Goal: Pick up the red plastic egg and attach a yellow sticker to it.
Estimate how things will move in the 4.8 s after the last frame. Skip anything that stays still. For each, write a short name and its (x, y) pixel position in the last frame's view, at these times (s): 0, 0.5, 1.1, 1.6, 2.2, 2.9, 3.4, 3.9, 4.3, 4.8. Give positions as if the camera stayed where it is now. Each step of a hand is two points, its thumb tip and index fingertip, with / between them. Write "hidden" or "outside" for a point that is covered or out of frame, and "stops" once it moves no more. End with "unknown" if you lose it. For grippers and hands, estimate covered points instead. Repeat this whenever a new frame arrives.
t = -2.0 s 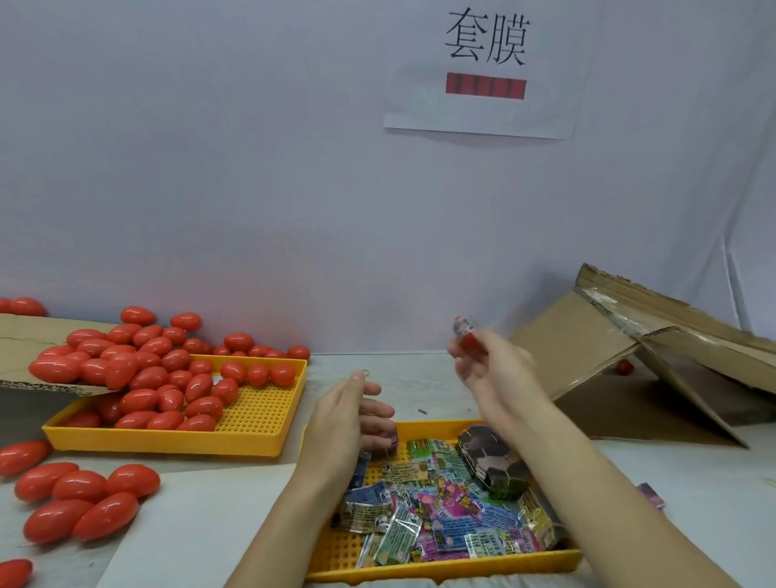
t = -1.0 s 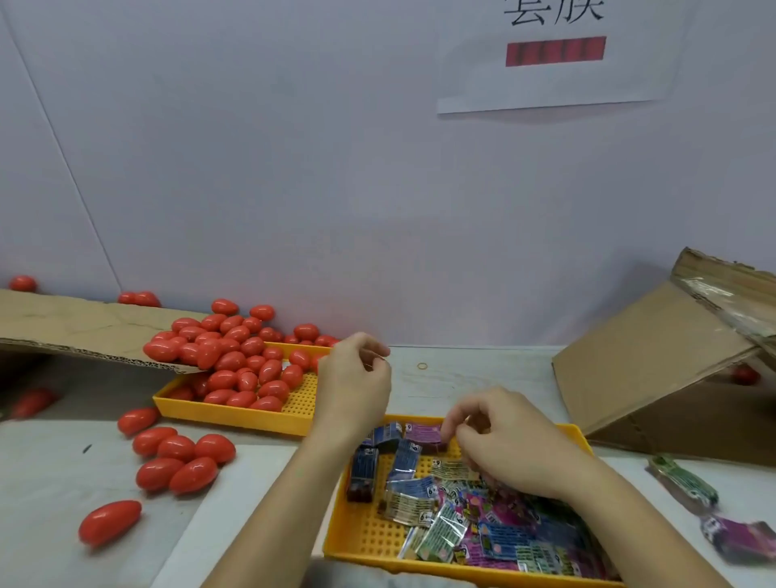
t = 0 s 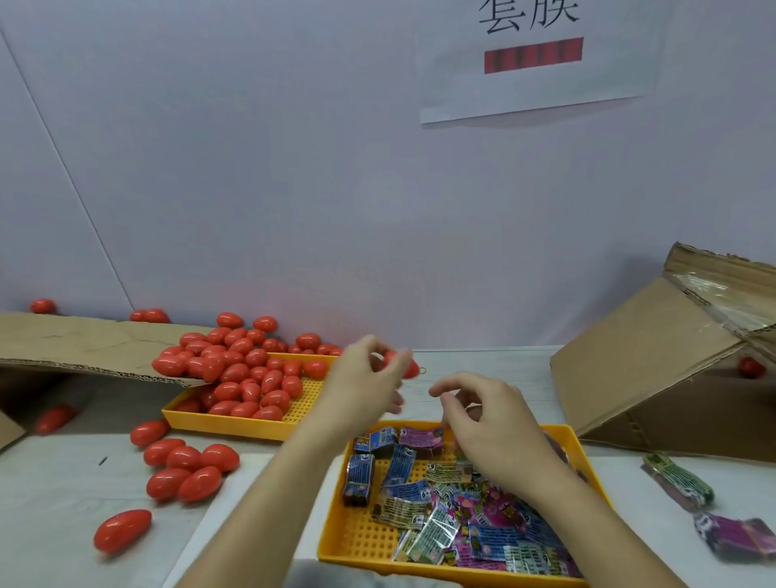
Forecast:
red plastic egg: (404, 366) (409, 377) (387, 394) (403, 395) (393, 396) (390, 394) (385, 393) (381, 393) (374, 388) (364, 389)
left hand: (408, 347)/(403, 360) (441, 386)/(429, 361) (444, 388)/(428, 355) (446, 391)/(431, 357) (444, 383)/(432, 364) (416, 370)/(427, 358) (398, 374)/(430, 368) (428, 379)/(410, 374) (417, 373)/(409, 365) (411, 370)/(398, 363)
right hand: (444, 389)/(426, 394) (442, 369)/(424, 362) (444, 369)/(414, 379) (448, 372)/(432, 375) (438, 373)/(434, 372) (429, 380)/(426, 370) (428, 383)/(421, 371) (409, 408)/(405, 367) (422, 401)/(417, 381) (421, 472)/(431, 464)

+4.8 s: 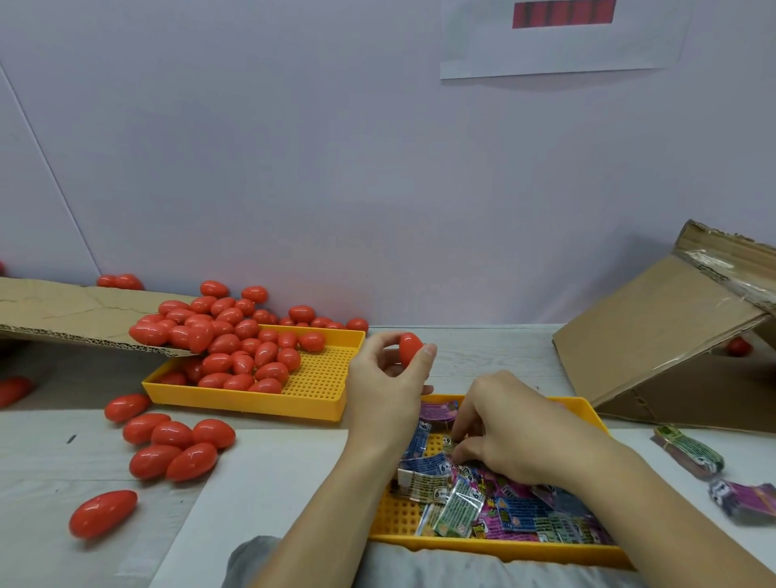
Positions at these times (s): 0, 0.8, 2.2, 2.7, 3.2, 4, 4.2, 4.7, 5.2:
red plastic egg: (410, 349) (410, 362) (405, 367) (409, 369) (415, 379) (441, 367) (441, 366) (438, 368) (450, 375)
yellow printed sticker sleeve: hidden (459, 373) (452, 362) (454, 365) (471, 342) (462, 351) (455, 350) (453, 353) (467, 367)
left hand: (430, 340)/(415, 333) (428, 364)/(436, 355) (444, 353)/(442, 352) (446, 351)/(444, 351) (412, 339)/(425, 352) (454, 361)/(449, 344) (459, 366)/(443, 344) (458, 361)/(442, 346) (477, 375)/(455, 353)
right hand: (439, 446)/(446, 438) (459, 351)/(461, 365) (464, 351)/(465, 358) (458, 347)/(448, 356) (479, 341)/(473, 347) (471, 345)/(465, 351) (465, 349)/(463, 355) (462, 353)/(460, 357) (467, 345)/(465, 351)

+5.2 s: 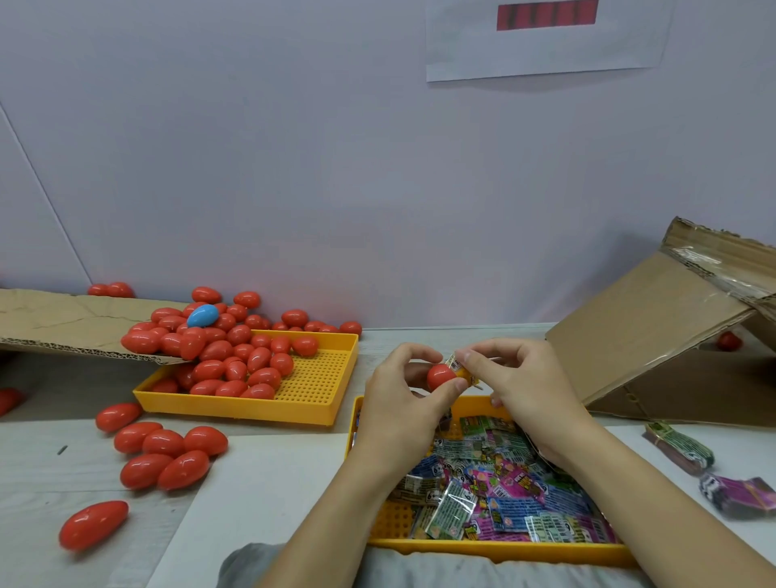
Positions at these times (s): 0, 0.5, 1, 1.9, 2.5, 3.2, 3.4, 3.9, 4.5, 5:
red plastic egg: (441, 377) (442, 382) (441, 381) (428, 365) (426, 366) (437, 370) (439, 369) (434, 368) (442, 371) (443, 368)
yellow printed sticker sleeve: (458, 369) (457, 372) (457, 370) (442, 352) (434, 356) (442, 363) (443, 363) (431, 361) (447, 365) (445, 364)
left hand: (468, 376)/(446, 355) (471, 382)/(449, 360) (470, 380)/(447, 357) (450, 362)/(432, 345) (451, 360)/(431, 355) (437, 348)/(455, 349) (438, 347)/(456, 350) (446, 355)/(461, 365) (443, 349)/(462, 368) (437, 350)/(460, 363)
right hand: (458, 346)/(456, 353) (457, 350)/(453, 355) (455, 350)/(451, 357) (423, 379)/(442, 339) (424, 388)/(434, 351) (428, 383)/(427, 347) (428, 382)/(429, 346) (433, 387)/(419, 353) (428, 382)/(420, 358) (435, 383)/(419, 356)

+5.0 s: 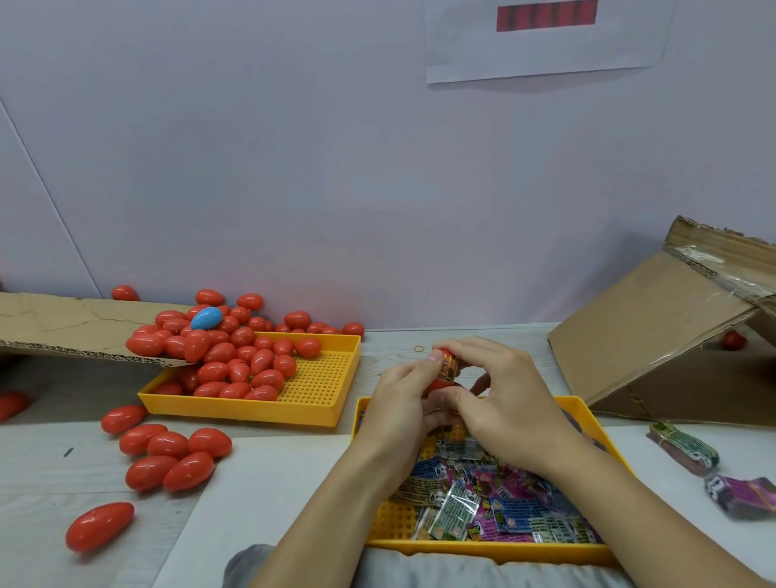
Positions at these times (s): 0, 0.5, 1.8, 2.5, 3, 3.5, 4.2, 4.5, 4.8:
right hand: (437, 384)/(421, 357) (435, 379)/(428, 339) (440, 376)/(436, 353) (449, 377)/(438, 360) (445, 378)/(431, 359) (446, 375)/(437, 358) (436, 380)/(428, 361) (432, 381)/(426, 339) (429, 382)/(428, 342)

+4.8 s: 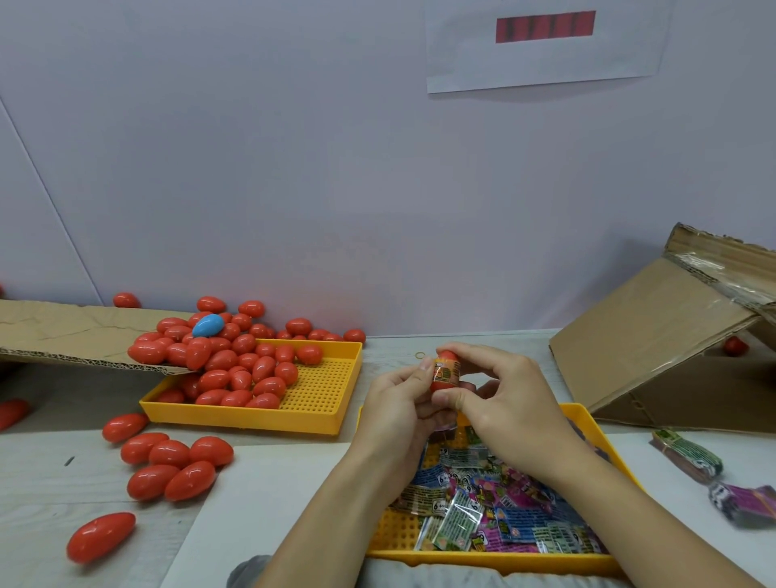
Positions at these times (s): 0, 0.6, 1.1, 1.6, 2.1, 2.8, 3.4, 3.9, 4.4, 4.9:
red plastic egg: (445, 370) (434, 366) (448, 371) (475, 365) hidden hidden hidden hidden hidden hidden
yellow printed sticker sleeve: (445, 370) (436, 368) (445, 364) (473, 359) hidden hidden hidden hidden hidden hidden
red plastic egg: (264, 402) (264, 402) (264, 402) (264, 402) (264, 402) (264, 402) hidden hidden (383, 352) (385, 369)
left hand: (429, 357)/(459, 372) (439, 356)/(437, 365) (437, 348)/(440, 374) (408, 352)/(443, 375) (408, 352)/(450, 382) (422, 379)/(430, 410) (279, 381)/(266, 388) (280, 359)/(264, 372) (392, 325)/(393, 341) (373, 341)/(387, 357)
right hand: (431, 390)/(430, 350) (432, 382)/(437, 340) (432, 375)/(438, 353) (475, 353)/(471, 350) (701, 236)/(694, 236) (466, 404)/(448, 416) (448, 411)/(432, 436) (439, 431)/(423, 456) (400, 518)/(415, 486) (405, 475)/(414, 479)

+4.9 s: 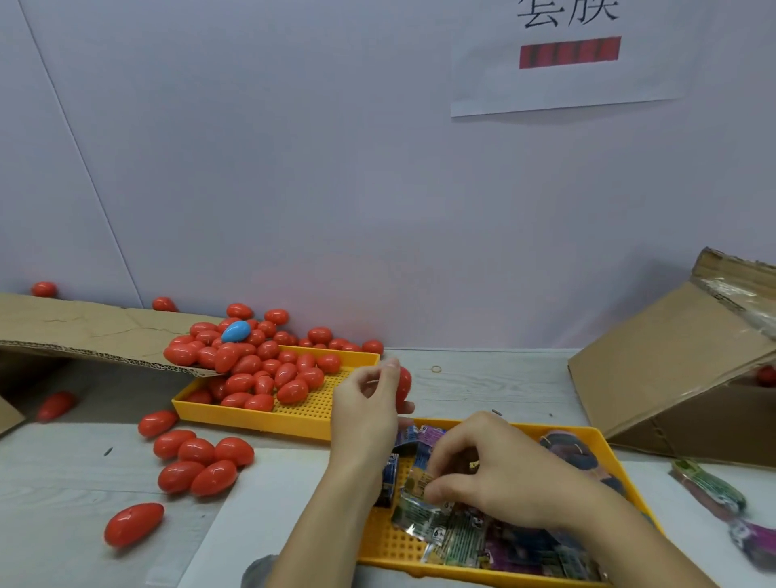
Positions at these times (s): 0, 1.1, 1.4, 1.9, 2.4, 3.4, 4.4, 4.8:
red plastic egg: (400, 383) (407, 378) (409, 395) (412, 381) (424, 389) (416, 372) (386, 366) (384, 386)
yellow printed sticker sleeve: (424, 485) (470, 393) (471, 390) (474, 382) (479, 379) (475, 386) stops
left hand: (390, 355)/(404, 372) (413, 357)/(425, 375) (414, 368)/(436, 401) (422, 360)/(432, 378) (430, 383)/(447, 369) (452, 369)/(417, 353) (389, 358)/(413, 347) (388, 367)/(397, 369)
right hand: (415, 488)/(425, 492) (468, 392)/(464, 389) (470, 382)/(463, 386) (476, 376)/(466, 379) (478, 380)/(473, 374) (475, 385)/(469, 381) (478, 384)/(469, 380) (479, 378)/(470, 382)

